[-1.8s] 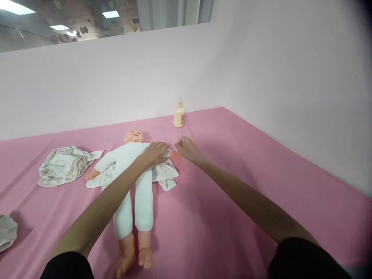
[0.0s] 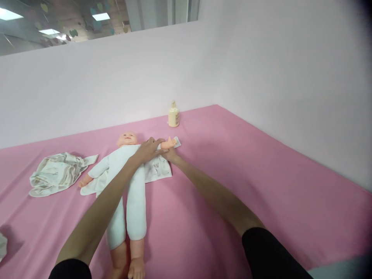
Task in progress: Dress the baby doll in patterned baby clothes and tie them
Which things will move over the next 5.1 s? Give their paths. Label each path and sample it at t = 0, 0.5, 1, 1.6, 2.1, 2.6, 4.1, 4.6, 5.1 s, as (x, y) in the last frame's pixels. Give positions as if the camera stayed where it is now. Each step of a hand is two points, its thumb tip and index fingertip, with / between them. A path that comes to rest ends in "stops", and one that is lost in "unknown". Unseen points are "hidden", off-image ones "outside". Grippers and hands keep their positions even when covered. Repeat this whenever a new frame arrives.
white patterned long-sleeved baby shirt: (153, 166) (153, 165) (156, 165) (156, 165) (156, 167) hidden (153, 167) (147, 160) (147, 160)
left hand: (165, 149)/(165, 142) (162, 150)/(158, 149) (156, 155)/(156, 152) (154, 153)/(154, 153) (159, 153)/(160, 150) (159, 152)/(157, 152) (137, 150)/(135, 145) (115, 157)/(111, 164) (121, 158)/(108, 158)

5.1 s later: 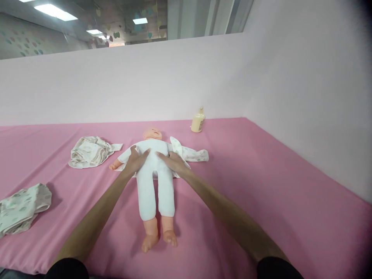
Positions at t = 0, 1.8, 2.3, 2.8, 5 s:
baby doll with white cloth body: (155, 166) (162, 166) (163, 164) (165, 165) (162, 164)
white patterned long-sleeved baby shirt: (176, 153) (142, 165) (139, 165) (137, 166) hidden
left hand: (149, 149)/(135, 146) (134, 158)/(133, 158) unknown
right hand: (157, 152)/(163, 160) (142, 150)/(141, 143) (146, 147)/(142, 142) (147, 148)/(144, 143) (142, 152)/(144, 145)

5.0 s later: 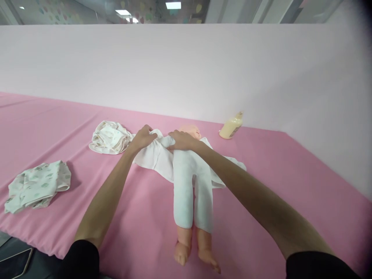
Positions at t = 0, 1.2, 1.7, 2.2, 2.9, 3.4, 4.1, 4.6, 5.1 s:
white patterned long-sleeved baby shirt: hidden (167, 155) (172, 153) (174, 149) (176, 148) (193, 156) (188, 152) (198, 156) (193, 159)
right hand: (168, 148)/(170, 140) (171, 143)/(169, 145) (172, 137)/(171, 136) (188, 127)/(186, 127) (189, 131)/(188, 131) (214, 177)/(210, 170) (218, 175)/(214, 176) (193, 175)/(186, 176) (195, 144)/(198, 145)

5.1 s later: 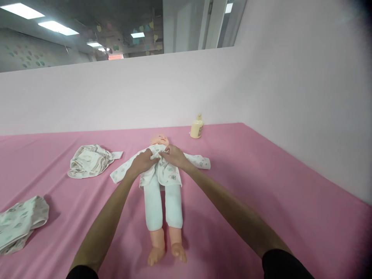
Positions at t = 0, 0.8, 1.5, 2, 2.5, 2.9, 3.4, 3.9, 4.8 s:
left hand: (160, 158)/(153, 157) (158, 146)/(156, 147) (162, 145)/(161, 148) (158, 147)/(161, 146) (161, 146)/(160, 148) (159, 144)/(160, 145) (158, 142)/(154, 143) (160, 144)/(158, 144) (155, 146)/(157, 144)
right hand: (162, 152)/(165, 152) (164, 146)/(168, 149) (166, 144)/(168, 145) unknown

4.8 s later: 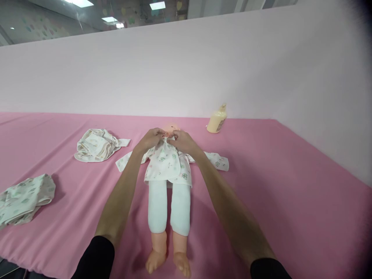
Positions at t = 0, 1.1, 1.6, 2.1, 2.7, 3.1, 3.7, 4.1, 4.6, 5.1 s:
left hand: (164, 137)/(166, 135) (164, 142)/(167, 141) (165, 141)/(168, 139) (162, 141)/(168, 139) (164, 141)/(166, 138) (166, 144)/(168, 142) stops
right hand: (169, 141)/(169, 140) (169, 142)/(168, 141) (169, 142)/(169, 142) (168, 141)/(168, 141) (168, 142)/(170, 140) (171, 142)/(170, 138) (169, 142)/(169, 142) (169, 142)/(169, 142) (170, 140)/(169, 140) (171, 136)/(179, 140)

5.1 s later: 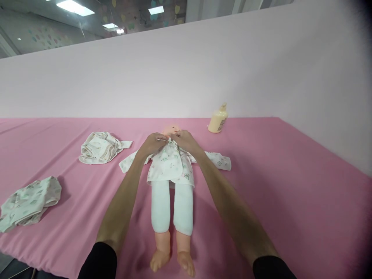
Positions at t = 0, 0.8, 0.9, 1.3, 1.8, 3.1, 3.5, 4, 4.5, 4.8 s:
left hand: (168, 142)/(169, 143) (174, 143)/(175, 141) (175, 143)/(175, 140) (175, 141)/(175, 142) (174, 139)/(173, 144) (172, 138)/(174, 142) (172, 138)/(172, 145) (172, 137)/(175, 140) stops

